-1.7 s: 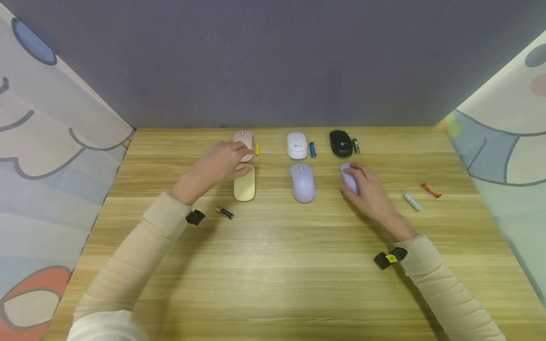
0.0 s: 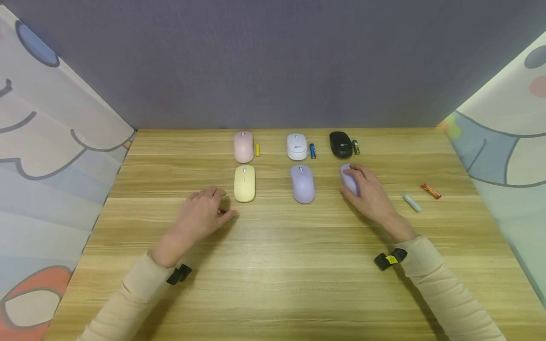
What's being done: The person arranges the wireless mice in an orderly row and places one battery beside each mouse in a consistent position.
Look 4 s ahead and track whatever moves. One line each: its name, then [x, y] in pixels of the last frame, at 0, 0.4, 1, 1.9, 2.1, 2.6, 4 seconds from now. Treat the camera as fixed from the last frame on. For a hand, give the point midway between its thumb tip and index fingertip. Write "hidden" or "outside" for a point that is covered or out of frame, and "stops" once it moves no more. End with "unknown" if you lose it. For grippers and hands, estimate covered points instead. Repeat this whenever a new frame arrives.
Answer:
black and copper battery: hidden [225, 214] [223, 215] [235, 196] [240, 193] [250, 187] [259, 186]
left hand: [226, 207] [223, 218] [222, 219] [233, 200] [239, 196] [250, 189] [262, 190]

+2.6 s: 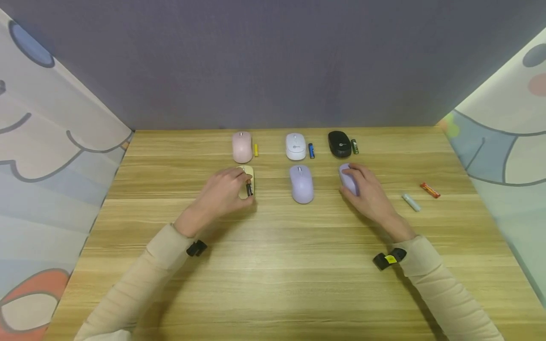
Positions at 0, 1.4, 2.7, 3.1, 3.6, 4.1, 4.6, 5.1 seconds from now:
left hand: [249, 190] [260, 190] [255, 184] [248, 181] [245, 183] stops
right hand: [346, 180] [346, 179] [345, 180] [351, 182] [372, 187] [390, 192] [400, 201] [410, 201]

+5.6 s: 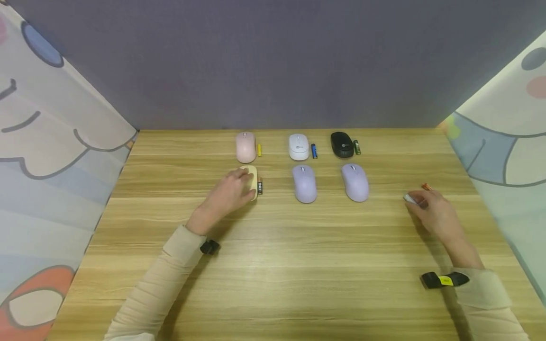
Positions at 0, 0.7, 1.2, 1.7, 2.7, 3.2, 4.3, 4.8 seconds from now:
pale blue battery: [410, 200] [394, 185] [366, 176] [339, 178] [326, 181] stops
right hand: [414, 200] [397, 184] [369, 176] [341, 179] [327, 181] [323, 182] stops

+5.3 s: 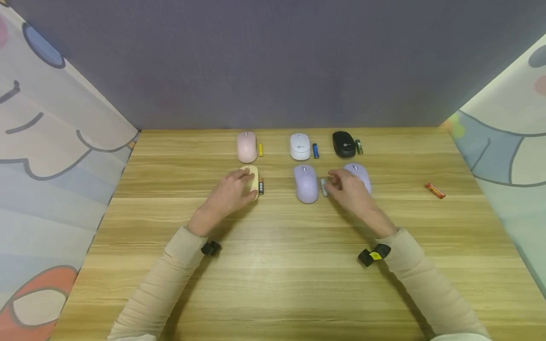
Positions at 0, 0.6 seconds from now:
right hand: [330, 179] [349, 180]

